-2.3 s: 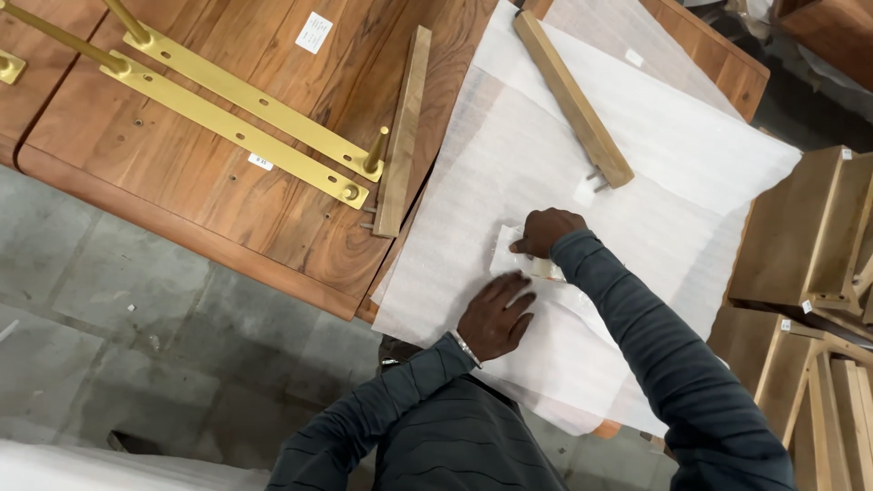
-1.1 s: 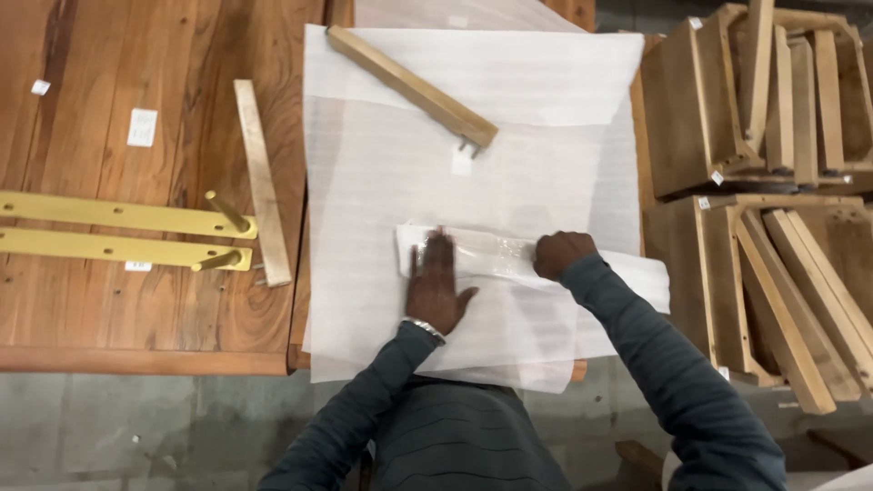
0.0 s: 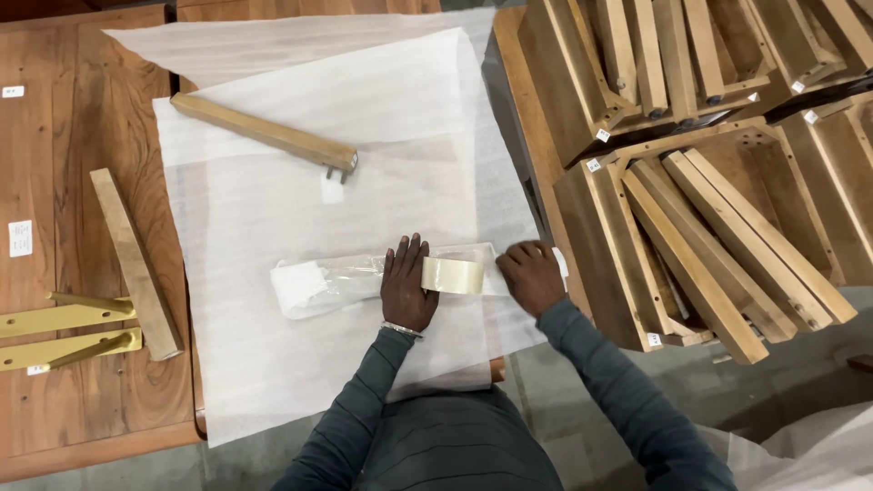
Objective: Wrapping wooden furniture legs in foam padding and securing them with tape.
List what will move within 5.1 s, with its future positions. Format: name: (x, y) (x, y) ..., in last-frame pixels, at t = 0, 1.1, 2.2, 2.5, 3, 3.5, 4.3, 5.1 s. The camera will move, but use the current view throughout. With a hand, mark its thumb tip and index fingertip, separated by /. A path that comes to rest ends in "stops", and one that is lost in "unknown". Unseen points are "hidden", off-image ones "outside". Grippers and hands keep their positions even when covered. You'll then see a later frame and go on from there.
foam-wrapped taped bundle: (409, 277) (377, 273) (368, 277) (372, 274) (380, 278) (386, 281) (381, 289) (373, 272)
roll of clear tape: (453, 276) (449, 253) (442, 253) (446, 254) (510, 256) (520, 268) (533, 284) (571, 393)
left hand: (429, 276)/(423, 244) (421, 264)/(411, 243) (464, 320)/(440, 284) (484, 332)/(472, 277) (489, 322)/(473, 292) (462, 293)/(440, 258) (519, 267)/(505, 264) (518, 274)/(517, 249)
right hand: (502, 271)/(504, 263) (491, 257)/(486, 242) (445, 253)/(429, 216) (442, 250)/(428, 248) (490, 273)/(493, 265) (500, 274)/(504, 269) (513, 272)/(516, 262) (617, 410)/(617, 392)

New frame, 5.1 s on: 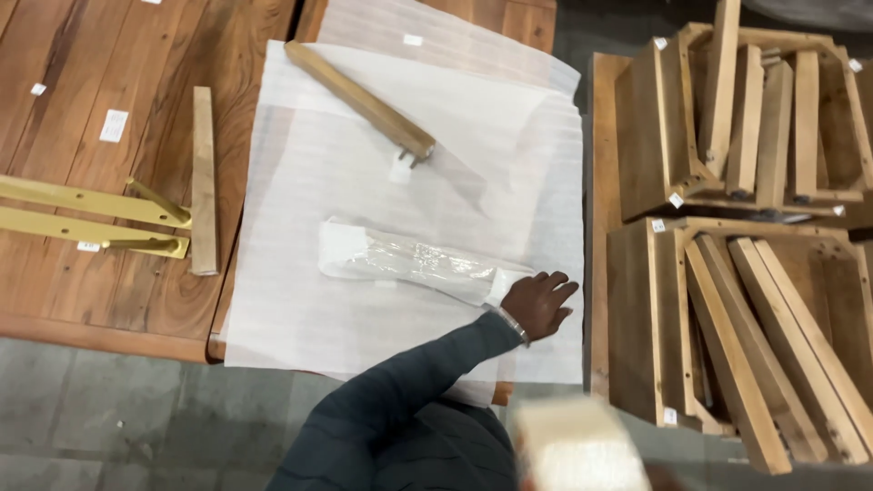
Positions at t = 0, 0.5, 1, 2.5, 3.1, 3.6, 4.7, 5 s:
foam-wrapped taped bundle: (426, 265) (424, 265) (422, 246) (499, 127) stops
roll of clear tape: (576, 447) outside stops
wooden leg with two bolts: (360, 100) (360, 100) (360, 100) (454, 248) (437, 290) (429, 305) stops
left hand: (563, 313)/(570, 288) (423, 330)/(412, 295) (384, 374)/(399, 321) (380, 317)/(359, 270) (364, 309)/(355, 286) (371, 322)/(372, 291) (374, 329)/(380, 314) (370, 319)/(378, 308)
right hand: (627, 477)/(632, 459) (539, 440)/(547, 381) (430, 272)/(433, 221) (399, 275)/(412, 259) (408, 324)/(417, 312) (431, 317)/(426, 294) (433, 315)/(433, 291) (435, 315)/(432, 286)

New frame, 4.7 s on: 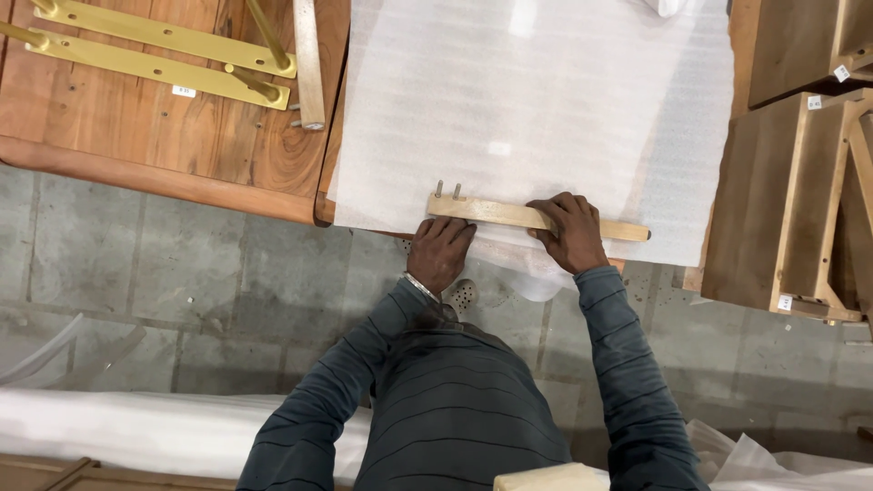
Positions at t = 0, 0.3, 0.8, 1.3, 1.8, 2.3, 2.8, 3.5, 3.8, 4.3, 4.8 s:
wooden leg with two bolts: (535, 218) (536, 217) (530, 209) (529, 209) (535, 217) (544, 220) (544, 220) (540, 220) (528, 240) stops
white foam sheet: (532, 130) (533, 132) (533, 136) (541, 138) (547, 139) (560, 142) (560, 152) (556, 156) (566, 165) (565, 166) (565, 174)
left hand: (463, 242)/(472, 226) (462, 231)/(473, 221) (486, 179)/(478, 179) (485, 173)/(478, 177) (490, 229)/(491, 188) (512, 214)/(486, 185) (497, 222)/(484, 180) (429, 160)/(405, 142) (397, 162)/(387, 170) (377, 160)/(349, 136) (364, 152)/(340, 129)
right hand: (528, 233)/(531, 206) (530, 233)/(532, 200) (515, 228)/(519, 201) (523, 228)/(528, 195) (521, 237)/(525, 201) (530, 227)/(533, 192) (515, 194)/(519, 161) (442, 143)/(434, 116) (385, 127)/(356, 119) (374, 133)/(353, 126) (375, 134)/(360, 125)

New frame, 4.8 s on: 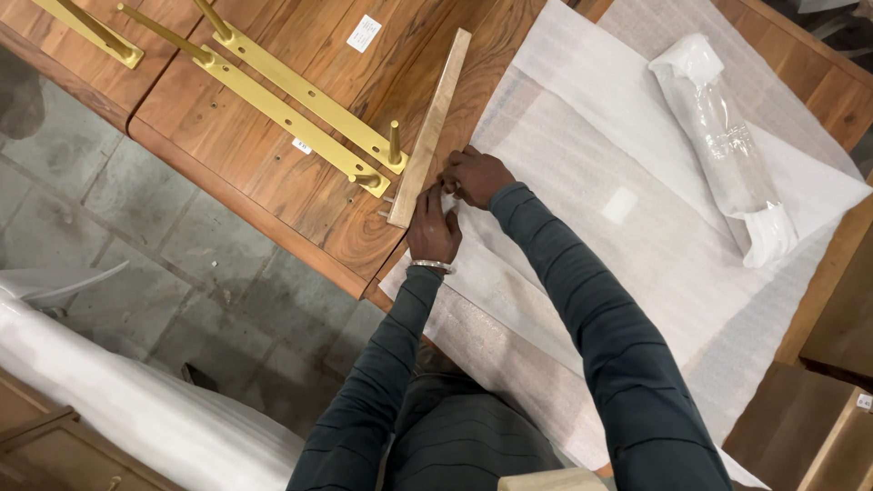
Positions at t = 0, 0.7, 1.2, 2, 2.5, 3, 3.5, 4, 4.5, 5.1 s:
wooden leg with two bolts: (571, 330) (571, 330) (571, 330) (571, 330) (571, 330) (571, 330) (591, 331) (568, 338) (582, 352) (575, 340)
white foam sheet: (621, 280) (628, 279) (632, 280) (608, 286) (569, 330) (572, 337) (591, 343) (596, 334) stops
left hand: (452, 209)/(438, 184) (448, 196)/(445, 192) (446, 194)/(444, 194) (483, 194)/(473, 213) (475, 192)/(468, 210) (473, 198)/(458, 214) (514, 353)/(521, 343) (509, 357)/(515, 348) (519, 346)/(524, 335) (532, 296)/(523, 293)
right hand: (460, 195)/(450, 185) (454, 197)/(450, 185) (486, 209)/(484, 203) (482, 234)/(481, 211) (590, 318)/(612, 302) (785, 424)/(809, 414) (583, 341)/(597, 314) (568, 361)/(572, 324) (566, 360)/(571, 326) (583, 358)/(586, 341)

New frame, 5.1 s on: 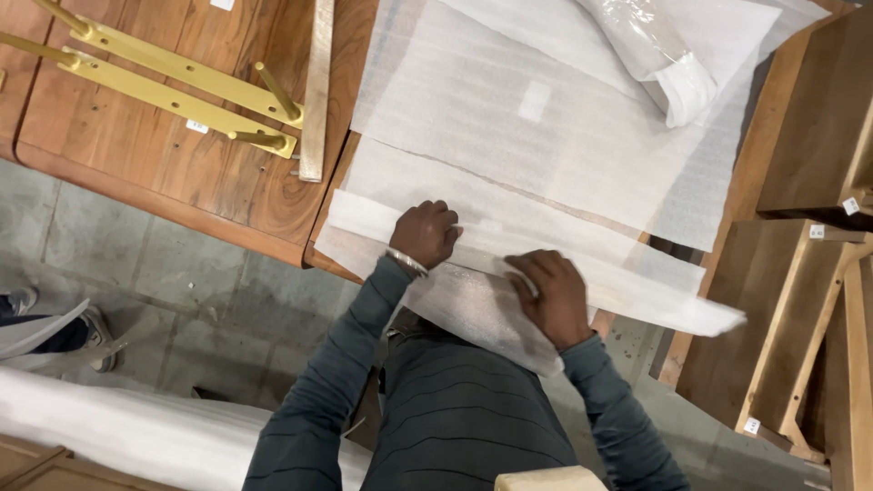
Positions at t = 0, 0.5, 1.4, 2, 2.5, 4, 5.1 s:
roll of clear tape: (550, 480) (550, 480) (550, 480) (550, 480) (550, 480) hidden (469, 248)
wooden leg with two bolts: (518, 266) (526, 275) (524, 276) (524, 269) (525, 254) (526, 241) (504, 240)
white foam sheet: (525, 252) (515, 257) (512, 261) (509, 257) (516, 248) (522, 233) (486, 225)
left hand: (457, 228)/(449, 228) (468, 244)/(463, 226) (471, 275)/(479, 245) (478, 267)/(477, 238) (494, 249)/(495, 222) (501, 235)/(520, 212) (486, 223)/(508, 205)
right hand: (510, 278)/(510, 260) (494, 283)/(502, 253) (586, 313)/(593, 286) (543, 305)/(563, 264) (523, 268)/(536, 243) unknown

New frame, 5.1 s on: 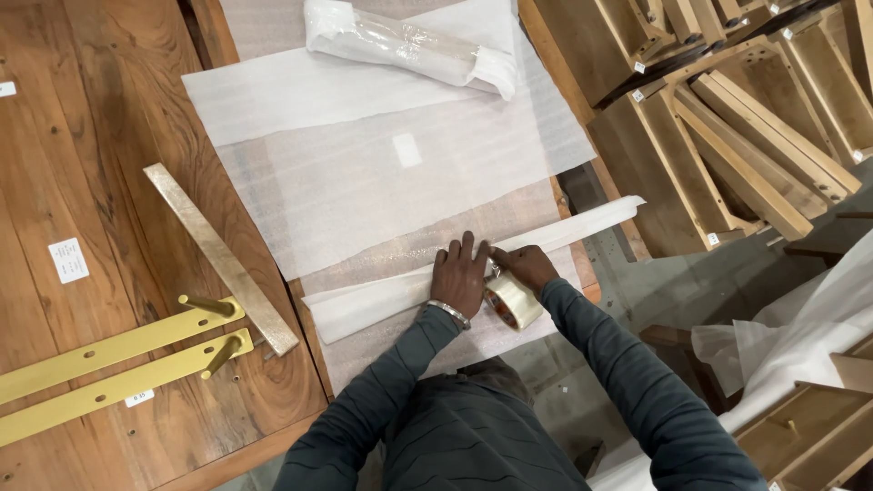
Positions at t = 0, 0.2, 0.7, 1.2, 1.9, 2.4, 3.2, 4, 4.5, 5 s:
roll of clear tape: (513, 300) (508, 295) (526, 275) (487, 245) (501, 255) (525, 240) (495, 248) (554, 237) (554, 463) (657, 436)
wooden leg with two bolts: (484, 267) (485, 265) (501, 234) (460, 223) (468, 225) (476, 226) (453, 228) (455, 206) (432, 225) (434, 225)
white foam sheet: (477, 269) (479, 266) (498, 240) (457, 232) (463, 235) (471, 235) (451, 234) (452, 209) (429, 229) (432, 227)
left hand: (476, 267)/(482, 241) (472, 270)/(469, 249) (485, 265)/(475, 245) (464, 249)/(440, 224) (482, 233)/(483, 227) (483, 223)/(481, 223) (477, 231)/(482, 219) (466, 212)/(469, 204) (459, 228)/(439, 177) (435, 238)/(429, 207)
right hand: (490, 250)/(502, 274) (498, 256)/(498, 271) (507, 269)/(514, 265) (471, 240)/(477, 224) (483, 241)/(488, 235) (492, 241)/(493, 241) (472, 238)/(485, 228) (508, 236)/(501, 217) (549, 407)/(543, 388) (619, 480)/(629, 433)

